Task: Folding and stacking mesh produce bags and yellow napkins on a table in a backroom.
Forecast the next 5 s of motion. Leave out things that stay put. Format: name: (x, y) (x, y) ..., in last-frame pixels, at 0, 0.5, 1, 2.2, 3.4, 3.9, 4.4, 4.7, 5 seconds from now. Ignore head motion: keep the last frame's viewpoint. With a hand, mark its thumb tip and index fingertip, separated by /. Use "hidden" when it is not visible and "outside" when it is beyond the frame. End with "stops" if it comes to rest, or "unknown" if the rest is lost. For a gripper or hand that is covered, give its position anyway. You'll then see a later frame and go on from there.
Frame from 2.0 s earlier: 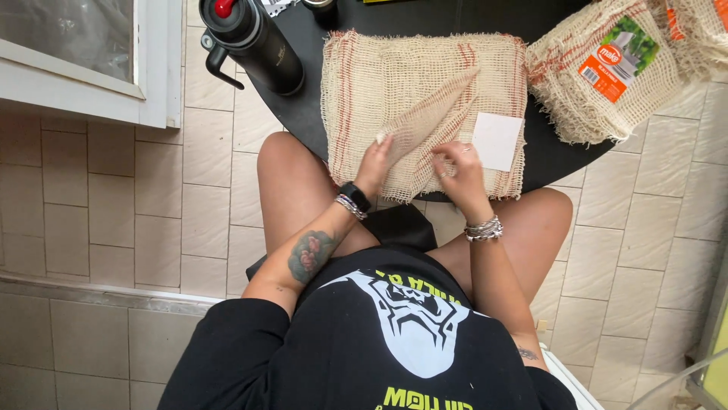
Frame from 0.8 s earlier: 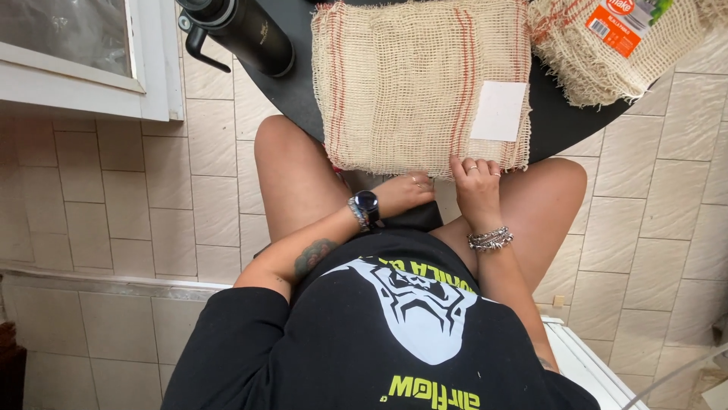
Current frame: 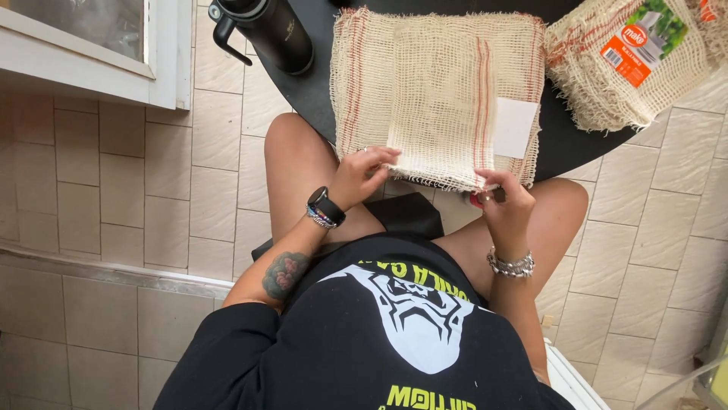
cream mesh cloth with red stripes: (441, 112) (433, 117) (433, 126) (450, 144) (458, 159) (486, 163) (629, 127) (635, 53) (632, 57)
left hand: (388, 169)/(396, 164) (393, 142)/(398, 127) (407, 88)/(396, 75) (474, 147)/(466, 143) (428, 143)/(419, 121) (438, 140)/(472, 133) (661, 32)/(669, 33) (634, 17)/(621, 11) (599, 28)/(570, 29)
right hand: (484, 189)/(486, 189) (471, 132)/(479, 126) (470, 104)/(485, 97) (428, 171)/(456, 129) (508, 183)/(509, 152) (550, 190)/(548, 183) (686, 126)/(669, 133) (651, 103)/(698, 87) (654, 108)/(679, 92)

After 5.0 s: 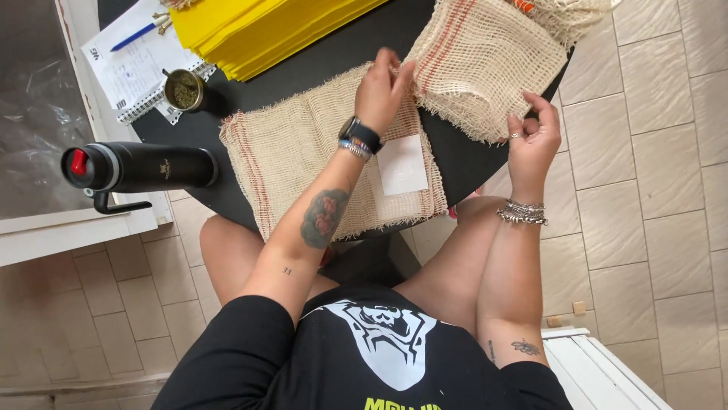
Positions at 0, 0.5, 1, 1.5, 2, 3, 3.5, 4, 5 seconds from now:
orange and green label card with white back: (402, 165) (404, 156) (478, 47) stops
cream mesh cloth with orange label: (325, 155) (325, 155) (325, 155) (325, 155) (328, 171) (272, 240) (256, 361) (285, 355) (276, 375)
left hand: (419, 71)/(402, 76) (394, 138)/(400, 133) (445, 73)/(456, 63) (296, 234)/(291, 225) (286, 248)/(270, 236) (209, 249)/(211, 249) (231, 330)/(228, 325) (268, 342)/(264, 325) (272, 367)/(263, 349)
right hand: (511, 116)/(525, 96) (498, 133)/(535, 109) (516, 121)/(519, 114) (456, 172)/(466, 173) (426, 206)/(437, 198) (335, 307)/(318, 305) (275, 352)/(282, 346) (283, 313)/(300, 304) (277, 357)/(280, 346)

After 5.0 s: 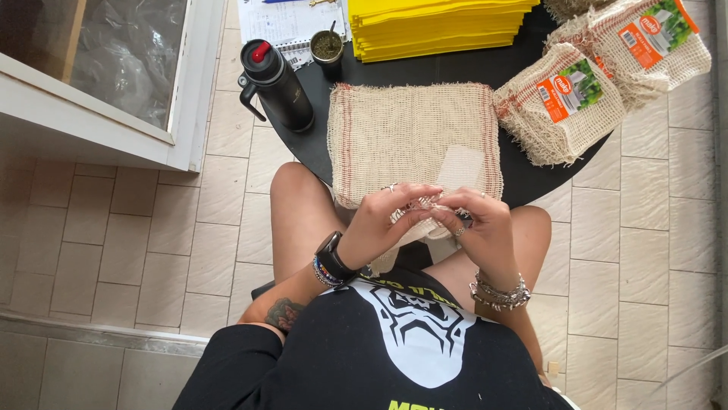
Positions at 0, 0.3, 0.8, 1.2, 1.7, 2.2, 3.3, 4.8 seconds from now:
cream mesh cloth with orange label: (419, 231) (424, 229) (416, 225) (421, 214) (435, 179) (443, 143) (398, 170) (395, 162)
left hand: (431, 214)/(440, 191) (428, 218)/(441, 198) (399, 237)/(407, 200) (358, 207)/(365, 194) (367, 124)/(379, 121) (383, 98)/(377, 109) (358, 221)/(355, 223) (374, 140)/(366, 133)
right hand: (429, 214)/(433, 206) (429, 204)/(441, 200) (436, 195)/(443, 191) (475, 182)/(486, 182) (509, 156)/(522, 158) (504, 148)/(519, 146) (431, 229)/(433, 223) (420, 158)/(432, 158)

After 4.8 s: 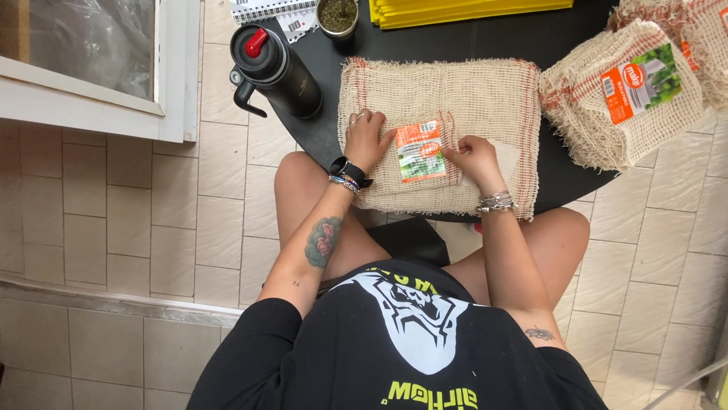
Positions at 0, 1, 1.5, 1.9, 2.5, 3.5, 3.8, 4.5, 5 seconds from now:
cream mesh cloth with orange label: (414, 157) (452, 229) (427, 187) (423, 189) (427, 186) (545, 181) (653, 108) outside (625, 102)
left hand: (392, 132)/(383, 123) (438, 204)/(438, 183) (413, 162)/(417, 158) (413, 165)/(413, 163) (419, 159)/(413, 151) (583, 174)/(605, 159) (644, 86)/(650, 69) outside (561, 95)/(576, 71)
right hand: (443, 152)/(457, 151) (484, 223)/(486, 192) (425, 181)/(430, 163) (424, 185)/(429, 162) (423, 191)/(434, 162) (564, 174)/(548, 164) (535, 176)/(533, 173) (525, 174)/(527, 171) (505, 183)/(508, 178)

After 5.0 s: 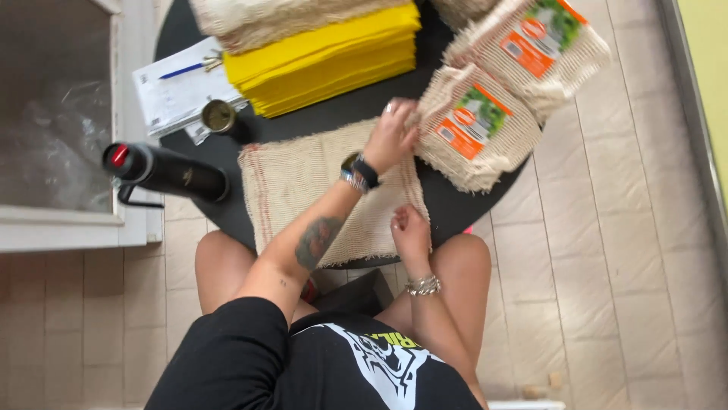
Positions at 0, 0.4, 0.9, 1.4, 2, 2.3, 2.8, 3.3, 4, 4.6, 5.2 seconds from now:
cream mesh cloth with multicolored label: (324, 188) (304, 206) (266, 227) (142, 286) outside outside outside outside outside outside outside
left hand: (411, 132)/(414, 110) (293, 247)/(288, 235) (285, 259)/(279, 250) (247, 248)/(243, 246) (189, 245)/(197, 224) (286, 286)/(274, 257) (293, 300)/(288, 292) (270, 289)/(270, 274) (278, 311)/(276, 291) (273, 296)/(272, 292) (227, 316)/(217, 313)
right hand: (396, 216)/(398, 212) (400, 227)/(415, 220) (410, 224)/(424, 222) (351, 247)/(344, 235) (304, 309)/(301, 303) (296, 303)/(293, 304) (301, 286)/(308, 272) (313, 283)/(326, 297) (286, 291)/(298, 289) (304, 274)/(312, 275) (336, 269)/(347, 270)

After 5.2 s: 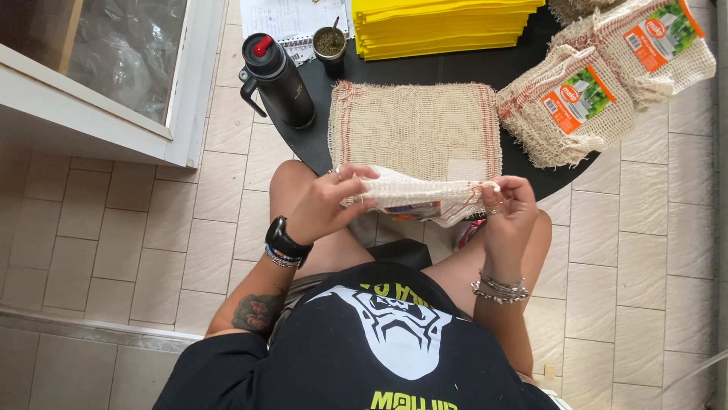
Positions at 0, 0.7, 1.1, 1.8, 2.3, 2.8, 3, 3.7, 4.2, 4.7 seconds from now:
cream mesh cloth with multicolored label: (423, 196) (430, 112) (399, 164) (397, 171) (399, 169) (398, 169) (398, 168) (397, 158) (393, 167) (405, 164)
left hand: (374, 205)/(363, 201) (368, 88)/(366, 85) (368, 221)/(376, 214) (375, 207)/(380, 200) (374, 206)/(378, 199) (373, 200)/(377, 193) (367, 186)/(371, 180) (371, 145)/(359, 139) (385, 160)/(384, 156) (405, 167)/(401, 152)
right hand: (487, 181)/(494, 185) (499, 100)/(519, 103) (448, 210)/(458, 206) (418, 149)/(424, 151) (418, 137)/(431, 127) (403, 221)/(405, 198) (420, 221)/(425, 205) (429, 149)/(439, 124) (397, 189)/(380, 194) (443, 175)/(404, 187)

